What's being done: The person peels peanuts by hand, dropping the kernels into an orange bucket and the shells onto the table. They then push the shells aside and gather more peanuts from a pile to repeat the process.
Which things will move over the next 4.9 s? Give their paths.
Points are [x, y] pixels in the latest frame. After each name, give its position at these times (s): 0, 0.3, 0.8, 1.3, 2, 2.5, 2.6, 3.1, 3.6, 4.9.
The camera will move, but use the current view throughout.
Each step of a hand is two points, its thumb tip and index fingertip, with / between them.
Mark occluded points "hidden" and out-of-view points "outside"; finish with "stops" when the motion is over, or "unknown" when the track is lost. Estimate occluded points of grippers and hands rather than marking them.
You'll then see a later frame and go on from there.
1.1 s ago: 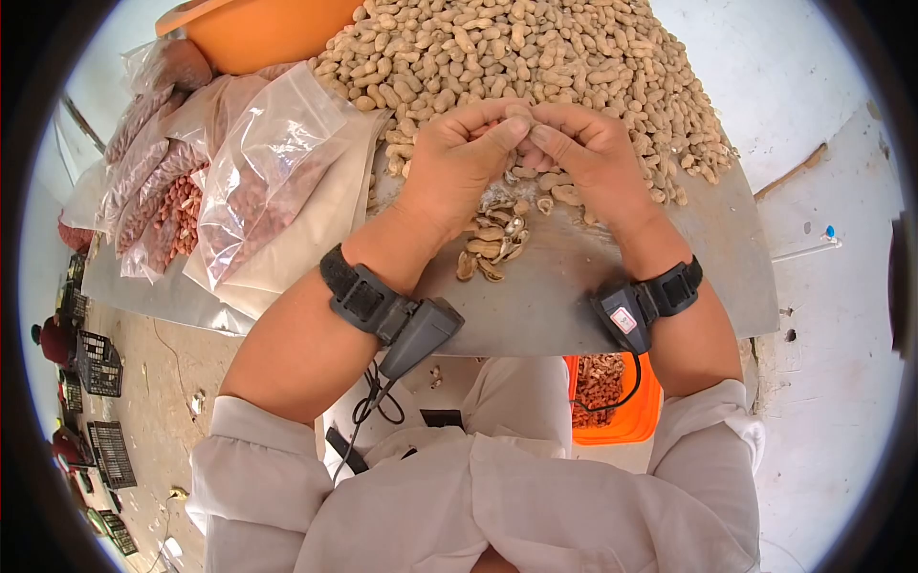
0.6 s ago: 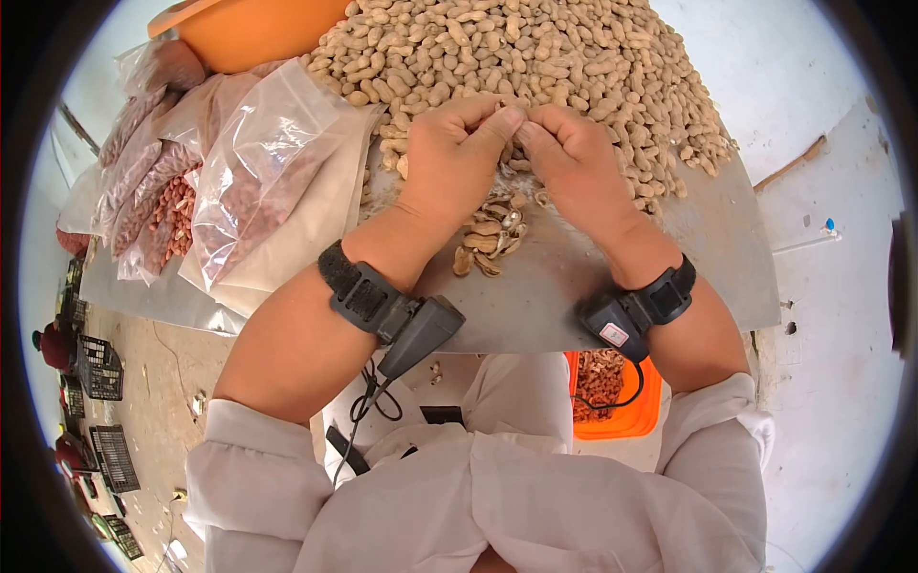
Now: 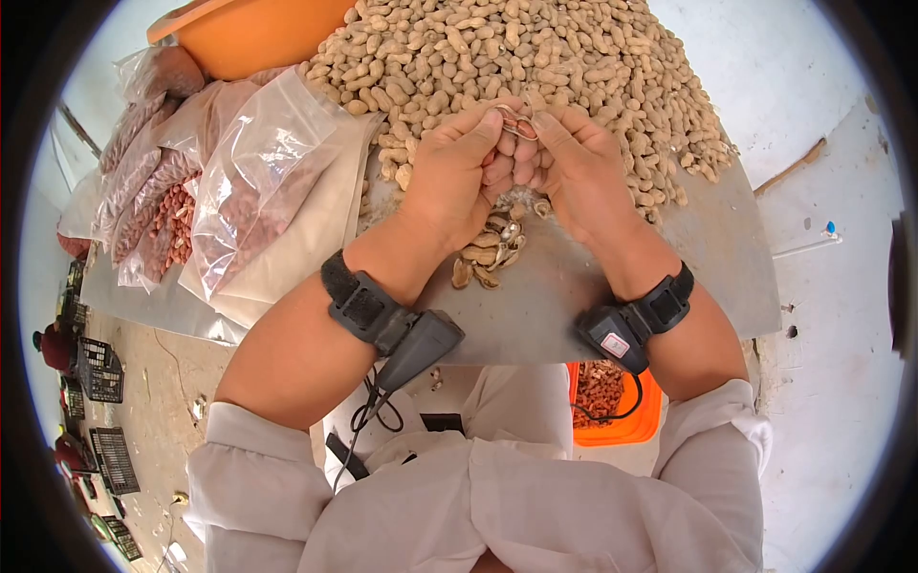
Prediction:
peanut pod: [516, 122] [509, 117] [609, 69] [715, 231] hidden hidden hidden hidden hidden hidden
handful of red peanut kernels: [492, 155] [487, 152] [467, 156] [442, 149] hidden hidden hidden hidden hidden hidden
bunch of empty peanut shells: [488, 251] [488, 251] [488, 251] [488, 251] [488, 251] [452, 246] [442, 251] [457, 256] [493, 265] hidden
left hand: [493, 111]/[523, 123] [477, 111]/[501, 136] [483, 111]/[503, 111] [456, 102]/[471, 86] [400, 74]/[419, 59] [386, 69]/[395, 65] [391, 72]/[409, 55] [394, 73]/[415, 48] [403, 76]/[422, 56] [421, 39]/[410, 41]
right hand: [541, 118]/[523, 132] [525, 130]/[519, 123] [635, 78]/[617, 74] [727, 228]/[716, 228] [531, 224]/[538, 195] [432, 284]/[441, 214] [422, 291]/[424, 221] [436, 266]/[434, 244] [478, 266]/[477, 253] [649, 407]/[656, 399]

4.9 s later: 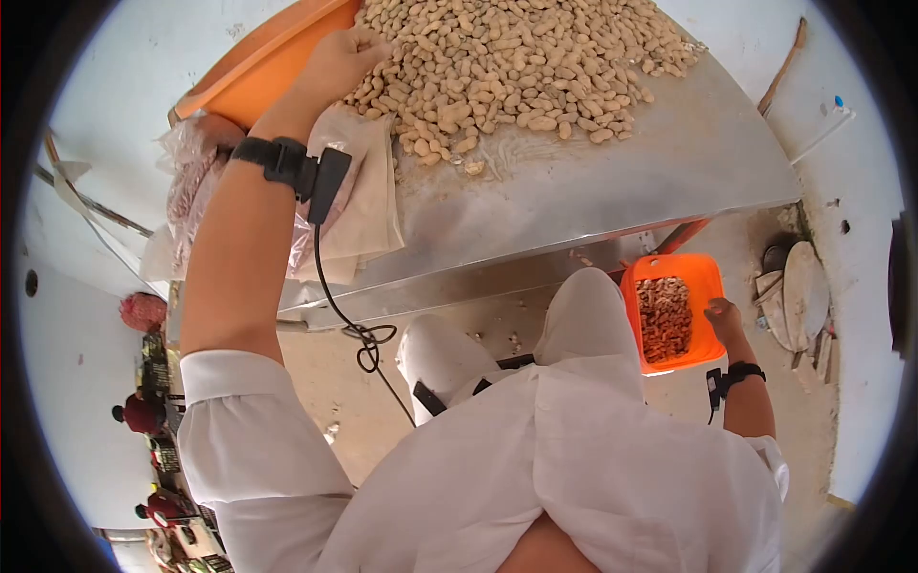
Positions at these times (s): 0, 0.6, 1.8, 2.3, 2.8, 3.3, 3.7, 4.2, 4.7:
peanut pod: hidden hidden hidden [477, 71] [480, 81] [488, 77] [481, 84] [511, 105] [515, 127]
left hand: [390, 54]/[385, 57] [346, 140]/[342, 140] [478, 85]/[481, 68] [479, 78]/[478, 65] [479, 77]/[486, 75] [473, 80]/[486, 73] [461, 84]/[478, 77] [448, 86]/[462, 79] [455, 84]/[467, 77]
right hand: [707, 312]/[713, 303] [729, 322]/[730, 318] [539, 118]/[535, 109] [495, 61]/[482, 64] [491, 87]/[486, 83] [497, 76]/[493, 91] [494, 85]/[482, 75] [522, 98]/[508, 97] [528, 109]/[520, 105]

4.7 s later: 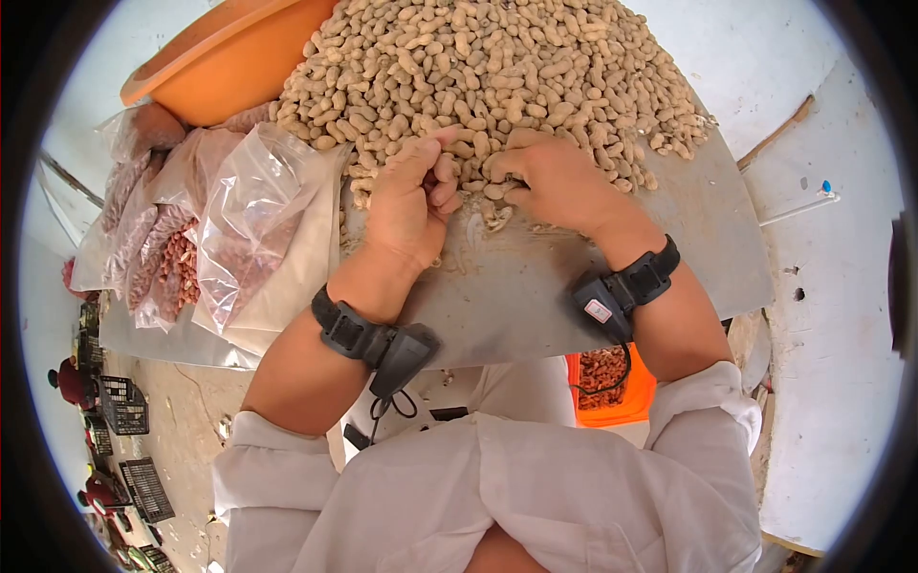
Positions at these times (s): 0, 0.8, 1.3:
peanut pod: [501, 189] [495, 161] [495, 147]
left hand: [434, 144]/[451, 134] [473, 158]/[484, 150] [474, 155]/[484, 140]
right hand: [516, 186]/[508, 178] [509, 176]/[499, 157] [502, 158]/[500, 151]

